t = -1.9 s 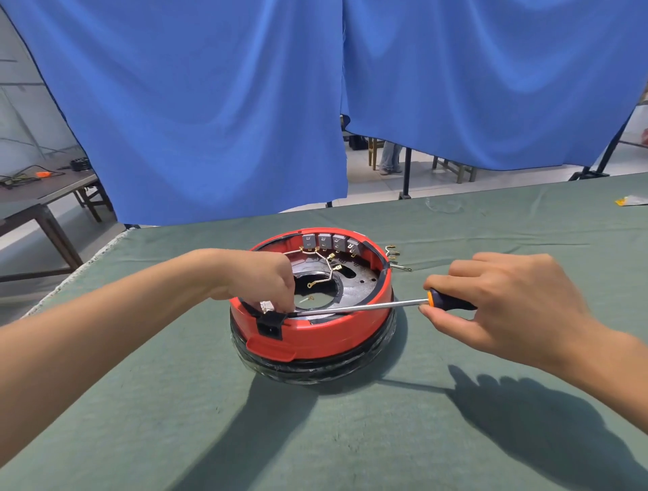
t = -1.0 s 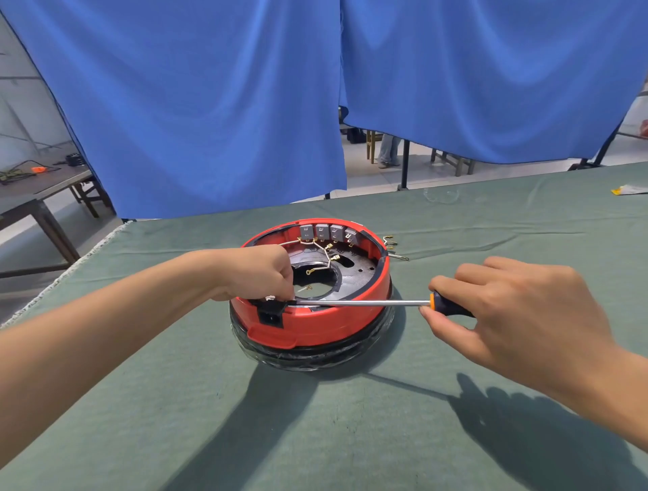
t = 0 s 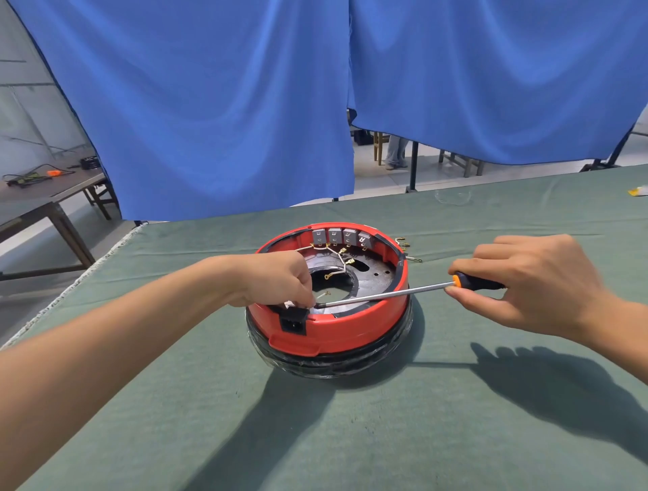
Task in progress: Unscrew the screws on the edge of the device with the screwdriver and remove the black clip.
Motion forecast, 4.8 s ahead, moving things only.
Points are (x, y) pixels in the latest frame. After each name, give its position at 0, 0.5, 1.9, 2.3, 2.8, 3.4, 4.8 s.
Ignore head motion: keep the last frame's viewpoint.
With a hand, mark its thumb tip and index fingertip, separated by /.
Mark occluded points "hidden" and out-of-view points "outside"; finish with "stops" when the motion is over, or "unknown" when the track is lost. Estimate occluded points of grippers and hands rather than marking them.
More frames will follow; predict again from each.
screwdriver with black and orange handle: (435, 286) (430, 290) (439, 299) (438, 296) (437, 297) (445, 310) (414, 277)
round red and black device: (330, 300) (331, 301) (330, 304) (332, 303) (330, 305) (331, 305) (324, 285)
left hand: (311, 304)/(298, 307) (308, 302)/(296, 302) (313, 303)/(301, 309) (309, 305)/(297, 303) (307, 305)/(296, 299) (307, 306)/(296, 301) (297, 277)/(288, 289)
right hand: (450, 278)/(468, 286) (443, 284)/(458, 288) (455, 292)/(473, 300) (452, 287)/(474, 297) (453, 290)/(475, 298) (463, 308)/(495, 321) (422, 282)/(453, 290)

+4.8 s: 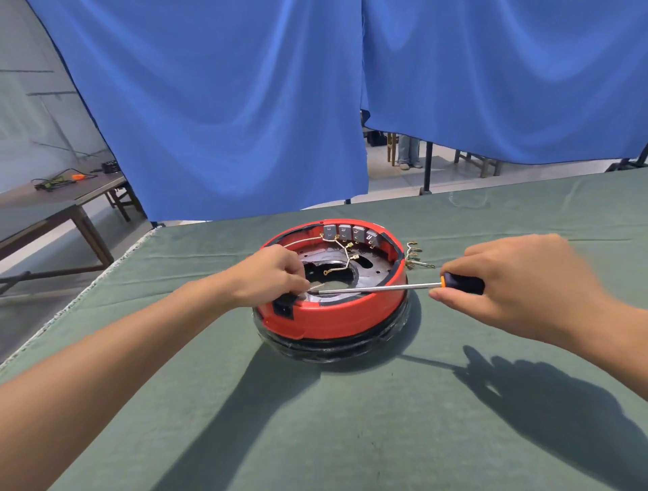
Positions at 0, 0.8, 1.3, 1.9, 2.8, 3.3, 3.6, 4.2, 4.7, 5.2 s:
screwdriver with black and orange handle: (425, 285) (373, 280) (375, 286) stops
round red and black device: (332, 292) (323, 275) stops
left hand: (305, 283)/(295, 295) (283, 253)/(269, 266) (278, 267)/(277, 270) (280, 259)/(284, 274) (271, 241)/(279, 271) (269, 242)/(276, 268) (265, 240)/(278, 266) (267, 244)/(279, 269) stops
right hand: (434, 291)/(467, 300) (381, 281)/(427, 291) (391, 298)/(419, 314) (383, 295)/(409, 309) (382, 288)/(411, 310) (381, 281)/(413, 309) (383, 295)/(412, 317) (389, 284)/(419, 309) (386, 281)/(419, 302) (391, 295)/(422, 316)

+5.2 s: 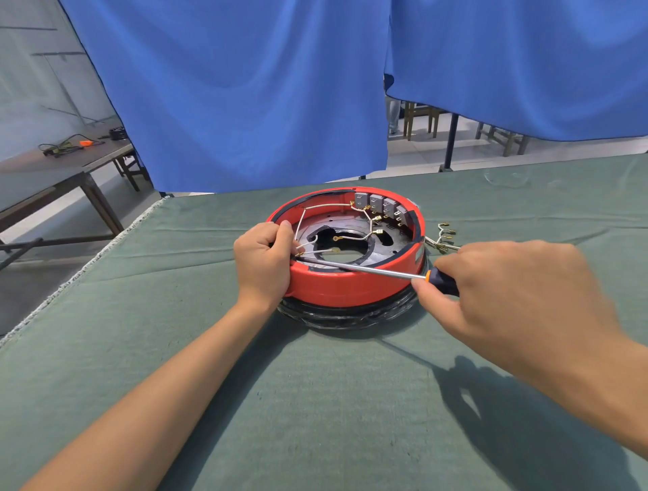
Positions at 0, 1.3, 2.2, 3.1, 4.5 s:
screwdriver with black and orange handle: (409, 275) (403, 283) (411, 273) (409, 260) (414, 269)
left hand: (282, 222)/(296, 250) (278, 222)/(283, 253) (280, 222)/(287, 253) (281, 224)/(296, 253) (278, 222)/(288, 255)
right hand: (433, 287)/(472, 314) (427, 309)/(464, 323) (414, 262)/(457, 277) (412, 253)/(457, 262) (421, 269)/(463, 290)

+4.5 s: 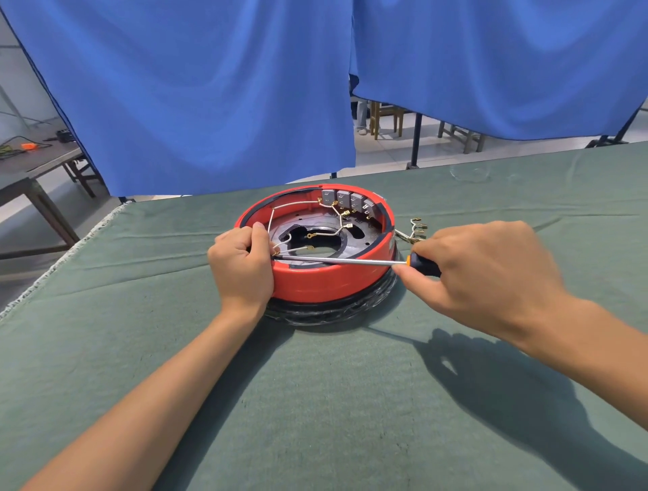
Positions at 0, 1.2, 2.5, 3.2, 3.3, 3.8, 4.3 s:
screwdriver with black and orange handle: (393, 263) (393, 254) (374, 224) (362, 253) (361, 255) (355, 257) (360, 248)
round red and black device: (317, 255) (316, 255) (229, 352) (224, 361) (225, 360) (231, 350) (230, 348)
left hand: (254, 224)/(266, 256) (258, 236)/(264, 230) (232, 243)/(264, 227) (247, 259)/(269, 230) (245, 256)/(269, 230) (262, 252)/(273, 225) (268, 257)/(268, 231)
right hand: (400, 263)/(440, 281) (393, 258)/(418, 288) (389, 242)/(379, 234) (368, 251)/(371, 253) (367, 252)/(370, 255) (354, 248)/(379, 259) (365, 239)/(369, 246)

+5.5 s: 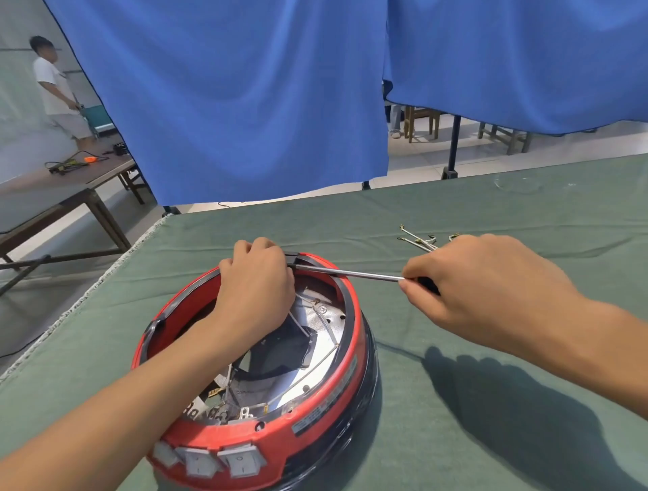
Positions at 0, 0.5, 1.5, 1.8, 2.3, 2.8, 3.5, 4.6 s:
screwdriver with black and orange handle: (397, 278) (397, 278) (394, 280) (392, 286) (398, 270) (397, 246) (343, 241) (340, 238)
round red and black device: (257, 375) (255, 375) (255, 374) (255, 374) (254, 376) (254, 373) (258, 369) (265, 355)
short white wire with brass terminals: (297, 322) (296, 321) (297, 322) (297, 321) (297, 324) (296, 325) (296, 272) (329, 248)
left hand: (282, 260)/(279, 275) (284, 260)/(286, 271) (279, 267)/(278, 281) (281, 265)/(281, 280) (280, 266)/(279, 280) (285, 274)/(280, 293) (293, 247)/(294, 261) (259, 258)/(263, 268)
right hand: (397, 274)/(421, 286) (404, 275)/(430, 283) (404, 281)/(421, 286) (396, 280)/(431, 295) (406, 267)/(430, 271) (407, 240)/(416, 249) (315, 266)/(346, 273) (336, 264)/(347, 269)

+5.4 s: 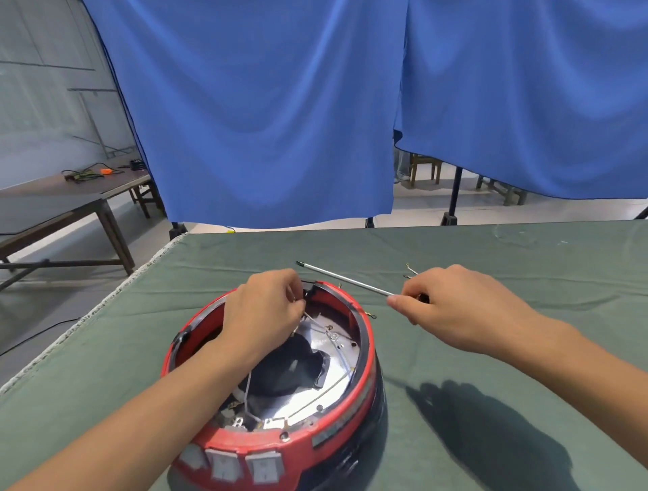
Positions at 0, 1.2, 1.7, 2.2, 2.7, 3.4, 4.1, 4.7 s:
screwdriver with black and orange handle: (391, 295) (410, 333) (410, 337) (403, 339) (401, 324) (397, 292) (400, 319) (406, 323)
left hand: (297, 296)/(297, 296) (289, 309)/(288, 330) (289, 308)/(291, 332) (289, 301)/(284, 320) (290, 307)/(288, 324) (291, 306)/(289, 327) (292, 305)/(290, 326) (272, 293)/(285, 293)
right hand: (383, 288)/(417, 316) (393, 317)/(418, 335) (393, 326)/(419, 342) (384, 328)/(412, 347) (384, 312)/(422, 328) (382, 289)/(417, 295) (380, 310)/(427, 324) (389, 311)/(434, 329)

